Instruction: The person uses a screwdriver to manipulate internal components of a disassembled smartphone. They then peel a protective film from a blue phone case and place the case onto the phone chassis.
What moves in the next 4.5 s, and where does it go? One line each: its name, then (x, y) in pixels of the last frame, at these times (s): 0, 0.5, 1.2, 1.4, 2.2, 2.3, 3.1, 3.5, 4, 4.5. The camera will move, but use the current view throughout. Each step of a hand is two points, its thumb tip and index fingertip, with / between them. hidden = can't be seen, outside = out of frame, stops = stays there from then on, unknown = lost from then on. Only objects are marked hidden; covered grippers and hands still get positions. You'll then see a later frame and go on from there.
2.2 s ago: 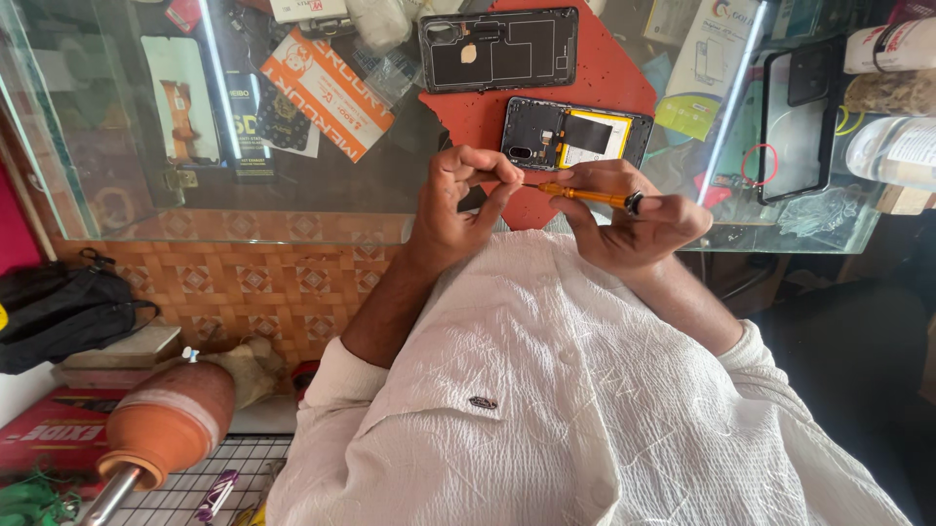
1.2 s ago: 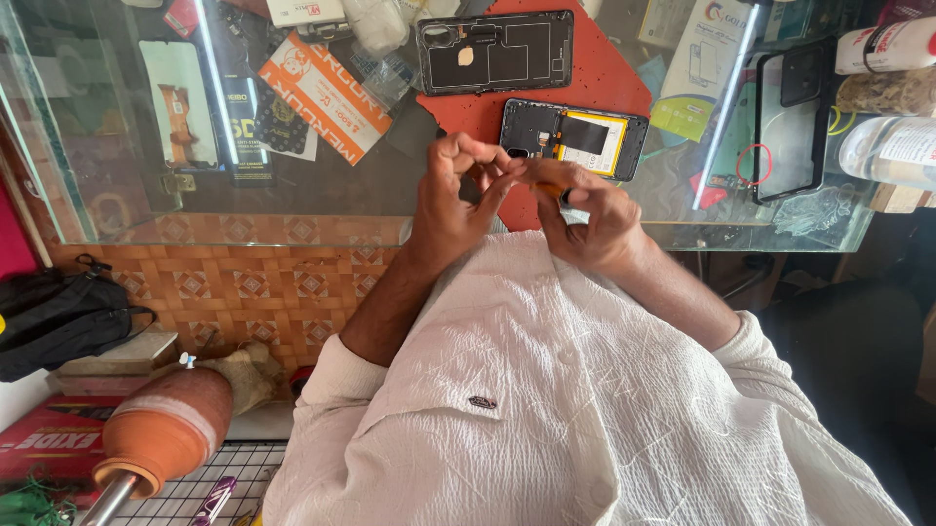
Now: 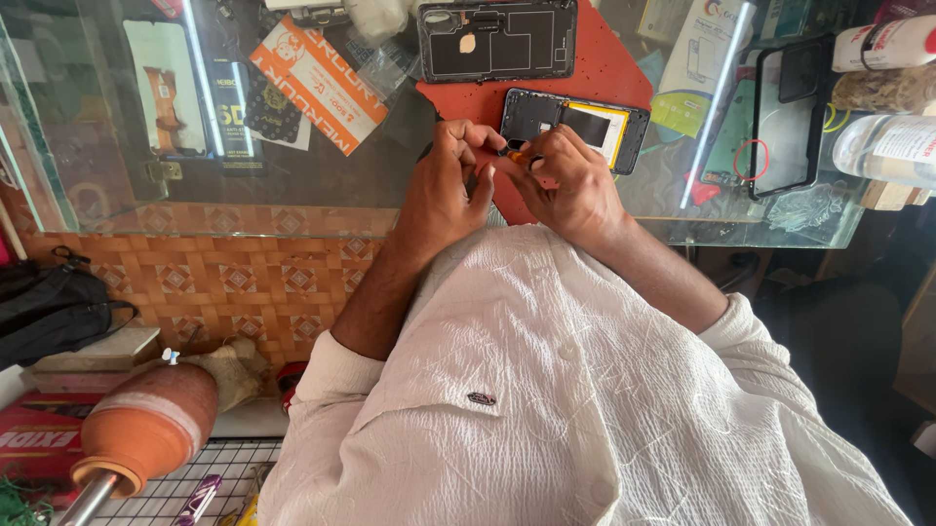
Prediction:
orange precision screwdriver: (524, 158) (517, 155) (519, 162) (521, 158) (511, 171) (514, 168) (508, 169) (487, 161) (498, 161) (512, 178)
left hand: (493, 167)/(475, 132) (508, 160)/(477, 114) (517, 149)/(492, 97) (518, 154)/(488, 96) (521, 160)/(491, 106) (520, 152)/(491, 102) (516, 155)/(490, 99) (514, 155)/(477, 94) (518, 165)/(488, 99) (531, 170)/(498, 113)
right hand: (502, 169)/(541, 170) (508, 159)/(531, 141) (494, 170)/(533, 179) (498, 159)/(528, 174) (521, 187)/(520, 190) (502, 175)/(529, 185) (493, 172)/(516, 176) (489, 170)/(499, 174) (483, 169)/(507, 167) (518, 194)/(529, 194)

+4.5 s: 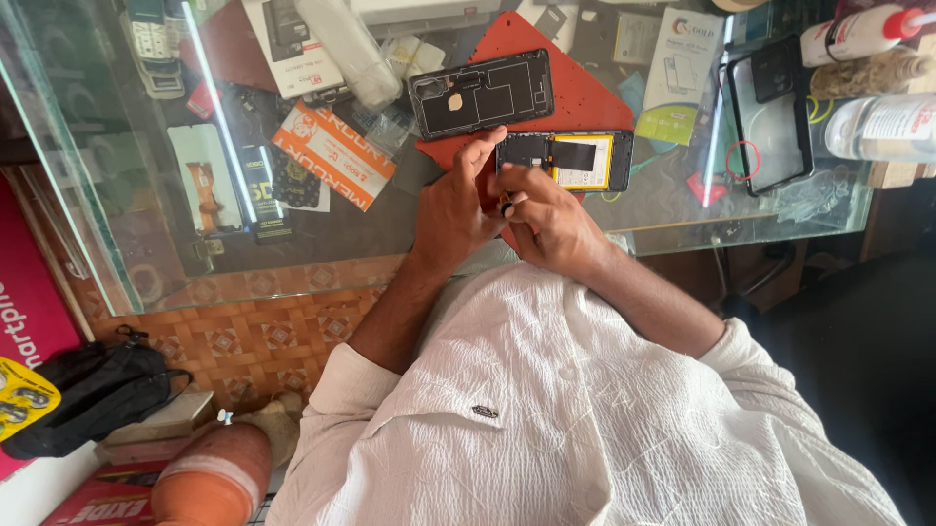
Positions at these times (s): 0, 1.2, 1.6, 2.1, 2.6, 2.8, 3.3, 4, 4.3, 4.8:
orange precision screwdriver: (505, 199) (514, 182) (568, 256) (689, 420) (668, 422) (667, 417) (673, 414) (642, 199) (633, 135) (555, 159)
left hand: (524, 189)/(486, 141) (516, 185)/(486, 129) (515, 97)/(509, 77) (547, 46)/(532, 39) (540, 47)/(527, 43) (539, 43)/(523, 43) (522, 44)/(513, 33) (456, 160)/(434, 140) (469, 168)/(445, 153) (488, 173)/(485, 157)
right hand: (513, 212)/(521, 212) (499, 194)/(538, 204) (780, 490)/(816, 492) (764, 524)/(802, 506) outside/(811, 523) (736, 525)/(811, 504) outside/(801, 513) (730, 337)/(750, 355) (606, 138)/(624, 131) (546, 166)/(597, 140)

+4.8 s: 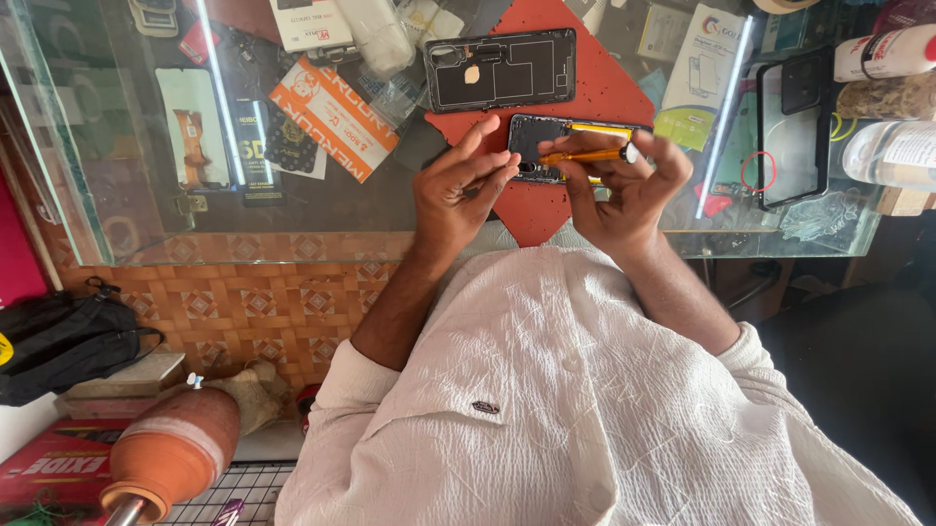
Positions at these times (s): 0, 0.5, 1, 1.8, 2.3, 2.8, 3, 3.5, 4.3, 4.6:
orange precision screwdriver: (582, 156) (561, 175) (540, 188) (563, 114) (556, 111) (555, 112) (561, 113) (554, 116) (562, 120) (566, 112)
left hand: (507, 167)/(505, 150) (517, 175)/(509, 165) (514, 172)/(511, 160) (505, 147)/(532, 121) (539, 178)/(512, 127) (546, 194)/(500, 129) (546, 192)/(498, 128) (545, 191)/(499, 129) (547, 194)/(499, 124) (460, 141)/(440, 110)
right hand: (570, 163)/(629, 139) (547, 184)/(606, 170) (535, 191)/(548, 189) (567, 126)/(587, 110) (545, 115)/(582, 92) (538, 136)/(577, 114) (530, 109)/(584, 87) (546, 133)/(566, 112) (531, 119)/(586, 98) (533, 113)/(584, 97)

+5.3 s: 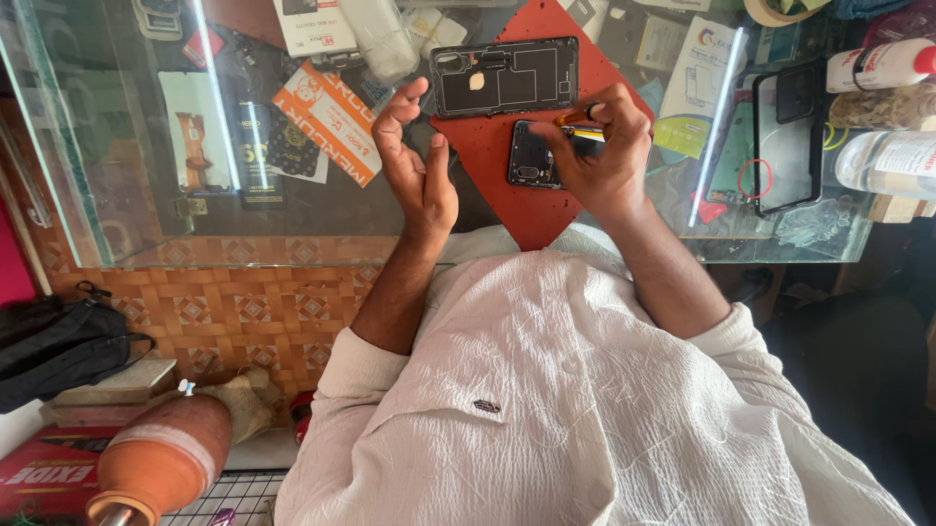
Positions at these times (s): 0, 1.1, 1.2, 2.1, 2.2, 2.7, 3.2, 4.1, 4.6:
orange precision screwdriver: (576, 115) (567, 123) (557, 124) (563, 110) (556, 114) (546, 117) (539, 122) (568, 116) (553, 125)
left hand: (438, 135)/(418, 109) (459, 132)/(451, 115) (470, 151)/(462, 120) (510, 158)/(502, 107) (509, 158)/(502, 109) (495, 163)/(500, 112) stops
right hand: (545, 127)/(595, 117) (544, 126)/(580, 118) (557, 130)/(573, 127) (552, 121)/(591, 105) (549, 129)/(586, 108) (539, 134)/(578, 119) (538, 126)/(559, 117) (567, 127)/(602, 98) (552, 133)/(577, 115)

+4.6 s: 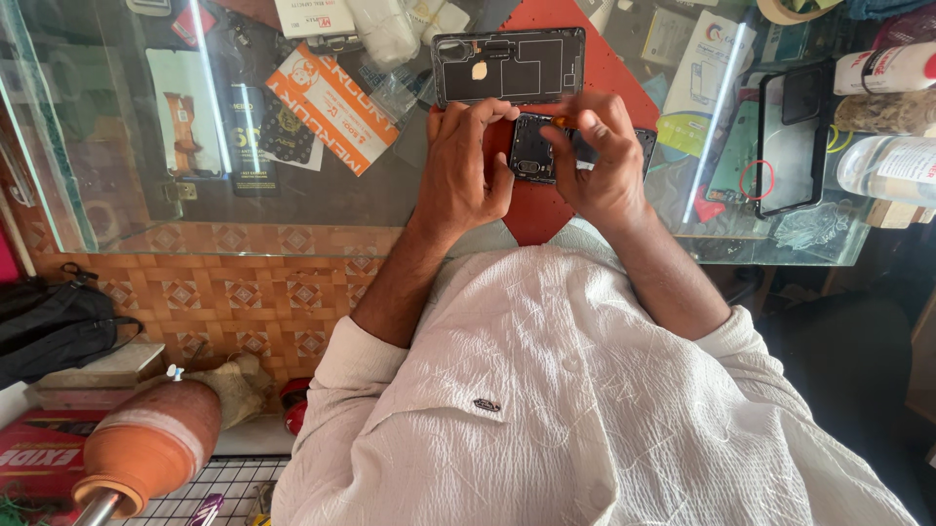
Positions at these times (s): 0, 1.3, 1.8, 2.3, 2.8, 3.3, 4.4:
orange precision screwdriver: (563, 121) (619, 125) (613, 128) (605, 145) (601, 141) (611, 141) (601, 178)
left hand: (496, 158)/(505, 106) (530, 153)/(520, 104) (529, 158)/(523, 104) (528, 157)/(524, 106) (529, 156)/(522, 103) (528, 156)/(521, 103) (536, 158)/(525, 101)
right hand: (561, 130)/(590, 113) (593, 123)/(647, 106) (605, 136)/(655, 112) (596, 152)/(638, 125) (593, 155)/(632, 126) (590, 142)/(640, 122) (585, 184)/(633, 176)

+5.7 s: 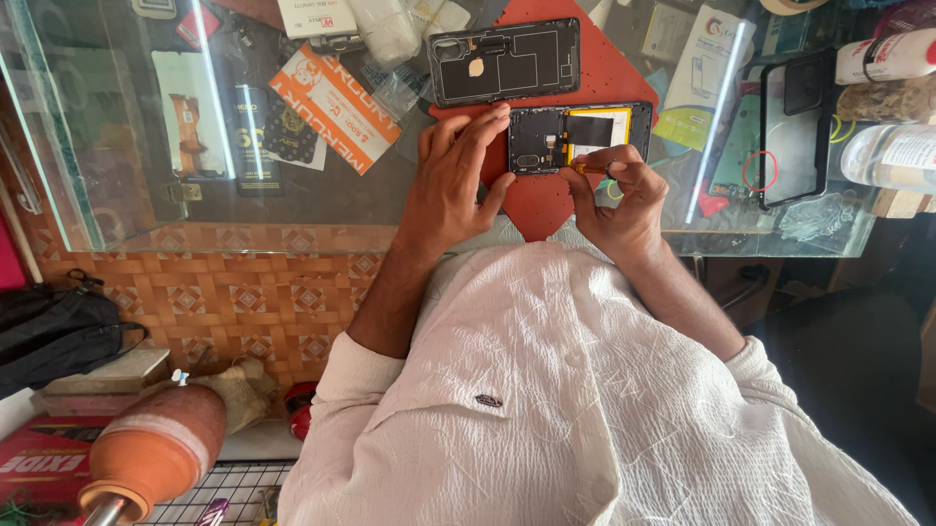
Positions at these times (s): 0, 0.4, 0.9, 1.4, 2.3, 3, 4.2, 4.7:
orange precision screwdriver: (589, 169) (578, 164) (560, 173) (556, 168) (528, 178) (544, 152) (545, 132) (524, 145)
right hand: (570, 171)/(619, 160) (573, 173)/(608, 159) (551, 177)/(575, 165) (550, 177)/(586, 166) (522, 187)/(541, 176) (546, 159)/(577, 142) (533, 145)/(578, 120) (513, 149)/(542, 131)

